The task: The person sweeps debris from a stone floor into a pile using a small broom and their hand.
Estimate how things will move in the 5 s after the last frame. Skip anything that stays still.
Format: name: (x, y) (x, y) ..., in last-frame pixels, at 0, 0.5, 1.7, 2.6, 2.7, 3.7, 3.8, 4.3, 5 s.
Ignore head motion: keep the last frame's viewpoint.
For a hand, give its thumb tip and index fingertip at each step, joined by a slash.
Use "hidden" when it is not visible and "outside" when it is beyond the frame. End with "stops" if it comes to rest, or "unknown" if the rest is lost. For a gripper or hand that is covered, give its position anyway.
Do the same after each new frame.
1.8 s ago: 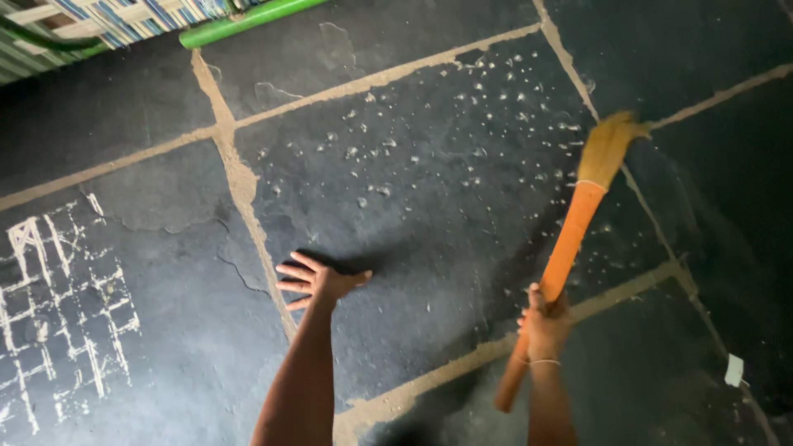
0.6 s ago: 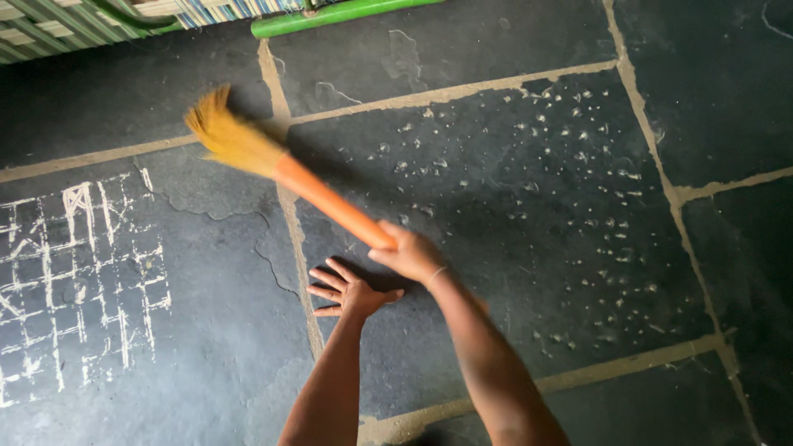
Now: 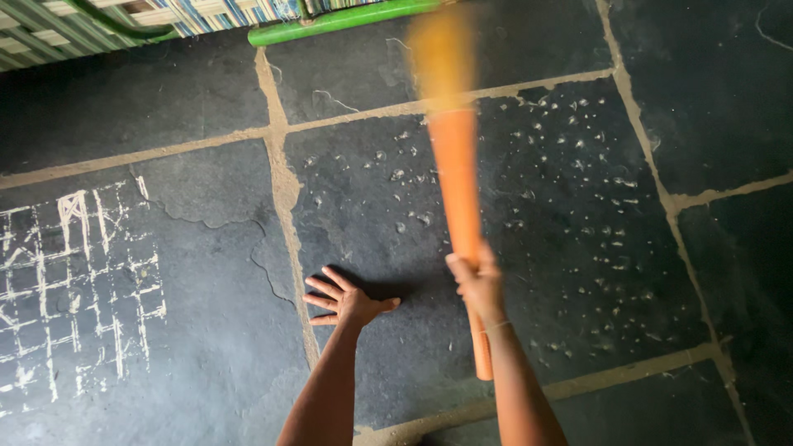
orange-handled grass broom: (460, 188) (528, 130) (483, 227) (631, 348) (675, 382) outside outside outside outside
left hand: (401, 302)/(320, 273) (401, 304)/(320, 272) (402, 303)/(321, 274) (400, 306)/(319, 275) (399, 305)/(319, 275) (402, 306)/(322, 277) (401, 305)/(322, 277) (493, 349)/(465, 308) outside/(589, 388)
right hand: (451, 255)/(466, 239) (511, 161)/(517, 168) (502, 298)/(510, 291) (618, 390)/(610, 388) (619, 398)/(623, 412) outside outside outside outside

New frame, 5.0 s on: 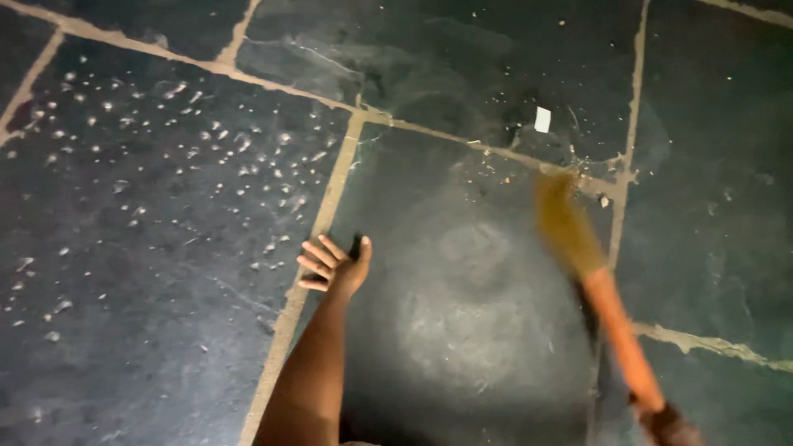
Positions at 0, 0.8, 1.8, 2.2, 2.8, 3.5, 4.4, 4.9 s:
orange-handled grass broom: (616, 325) (592, 273) (422, 233) (556, 208) (430, 159) (470, 183) (560, 323) (536, 219)
white paper scrap: (543, 119) (564, 103) hidden hidden hidden outside hidden hidden
pile of dust and crumbs: (572, 177) (693, 136) stops
left hand: (367, 240)/(319, 238) (380, 246)/(318, 238) (393, 274)/(318, 237) (392, 274)/(316, 238) (392, 273)/(317, 237) (392, 273)/(316, 238) (382, 251)/(317, 237) (379, 246)/(317, 238)
right hand: (615, 360)/(636, 369) (588, 331)/(611, 335) (458, 290)/(482, 286) (533, 243)/(547, 267) (448, 211)/(472, 210) (483, 237)/(506, 235) (464, 322)/(458, 328) (476, 258)/(472, 263)

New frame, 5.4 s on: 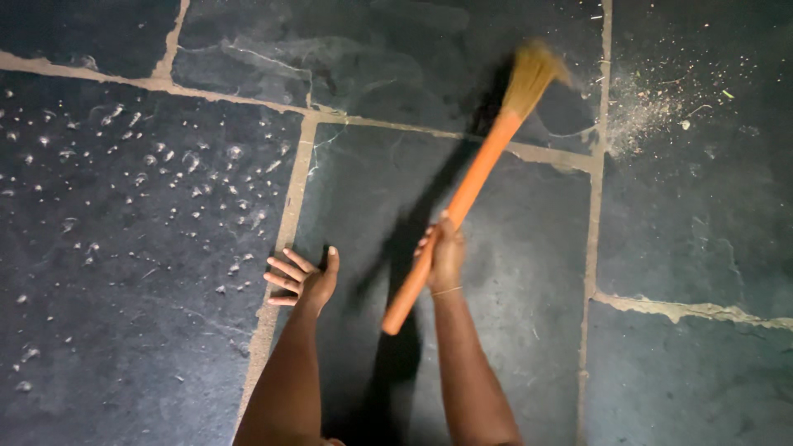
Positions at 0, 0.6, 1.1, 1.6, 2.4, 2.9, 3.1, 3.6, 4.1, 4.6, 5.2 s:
orange-handled grass broom: (472, 185) (515, 179) (564, 276) (629, 332) (667, 341) (698, 330) (725, 337) (642, 306) (582, 259) (568, 141) (443, 236)
left hand: (334, 248)/(283, 251) (335, 248)/(282, 251) (337, 247)/(281, 250) (338, 247)/(282, 249) (340, 248)/(281, 249) (341, 250)/(281, 250) (341, 251)/(281, 250) (346, 251)/(282, 250) (345, 251)/(280, 250) (343, 250)/(281, 250) (354, 264)/(279, 251)
right hand: (444, 220)/(437, 230) (486, 207)/(475, 217) (520, 255)/(509, 256) (561, 290)/(547, 292) (629, 301)/(613, 299) (648, 297)/(632, 297) (679, 303)/(667, 303) (591, 286)/(587, 288) (523, 259)/(514, 268) (505, 192)/(506, 203) (499, 270)/(507, 253)

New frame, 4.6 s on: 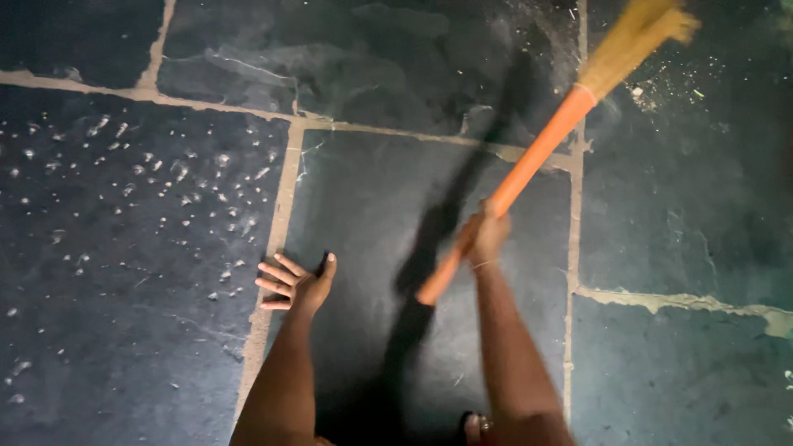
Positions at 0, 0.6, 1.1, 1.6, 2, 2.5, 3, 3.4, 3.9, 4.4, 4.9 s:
orange-handled grass broom: (545, 145) (431, 239) (549, 141) (449, 216) (421, 152) (469, 101) (331, 125) (377, 83) (310, 109) (249, 95) (362, 47)
left hand: (334, 256)/(273, 257) (345, 268)/(270, 258) (338, 264)/(272, 258) (338, 253)/(296, 224) (322, 203)/(273, 163) (325, 205)/(272, 162) (324, 205)/(273, 163) (315, 208)/(276, 171) (233, 166)/(226, 166) (93, 111)/(81, 141) (159, 124)/(105, 143)
right hand: (488, 195)/(489, 205) (485, 270)/(492, 253) (547, 189)/(553, 194) (495, 250)/(503, 233) (458, 199)/(471, 192) (457, 141)/(469, 146) (367, 158)/(385, 150) (382, 131)/(405, 140) (345, 147)/(354, 138) (290, 136)/(305, 127) (349, 83)/(369, 98)

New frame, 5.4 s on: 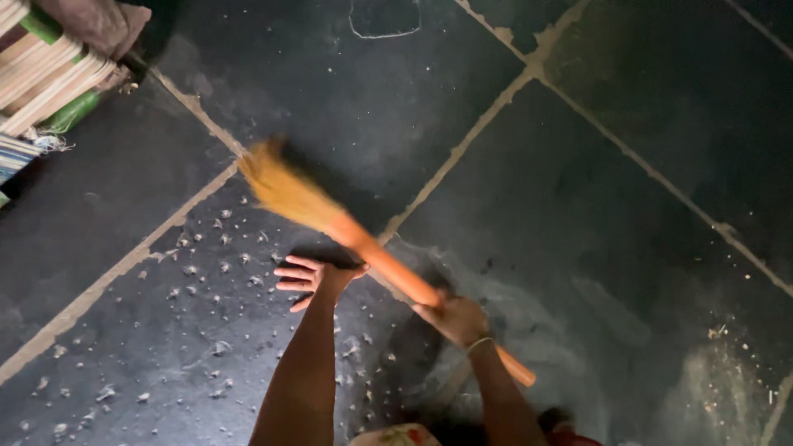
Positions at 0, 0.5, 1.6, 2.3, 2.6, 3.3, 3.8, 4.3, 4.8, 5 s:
orange-handled grass broom: (384, 263) (509, 223) (260, 226) (325, 182) (358, 163) (334, 174) (425, 152) (434, 127) (296, 115) (392, 78)
right hand: (423, 306)/(441, 296) (492, 265)/(499, 276) (310, 244)/(325, 226) (351, 232)/(364, 226) (372, 205)/(386, 213) (361, 215)/(382, 219) (411, 209)/(418, 208) (422, 157)/(426, 170) (321, 142)/(329, 130) (399, 114)/(407, 115)

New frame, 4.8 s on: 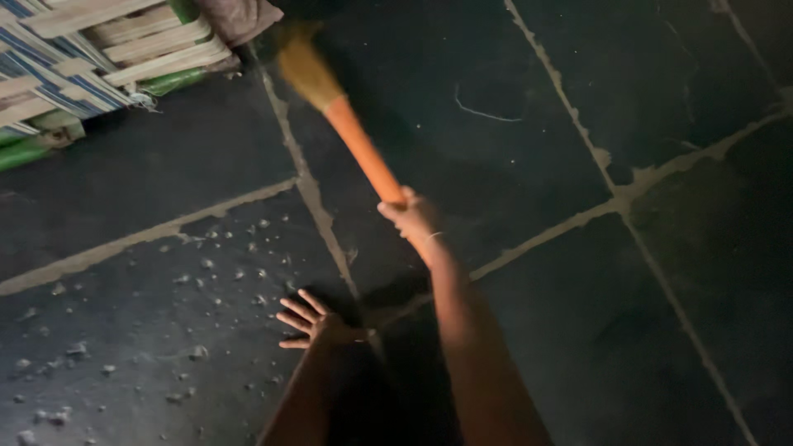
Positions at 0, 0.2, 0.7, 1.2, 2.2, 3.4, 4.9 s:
orange-handled grass broom: (374, 167) (481, 168) (415, 271) (601, 316) (497, 316) (577, 200) (557, 162)
left hand: (373, 328)/(295, 292) (377, 331)/(297, 294) (376, 333)/(296, 295) (376, 317)/(299, 294) (432, 193)/(374, 191) (444, 210)/(371, 184) (443, 209)/(368, 183)
right hand: (385, 202)/(398, 192) (472, 205)/(479, 208) (449, 329)/(462, 321) (558, 363)/(565, 390) (528, 386)/(547, 397) (544, 238)/(544, 260) (521, 188)/(525, 193)

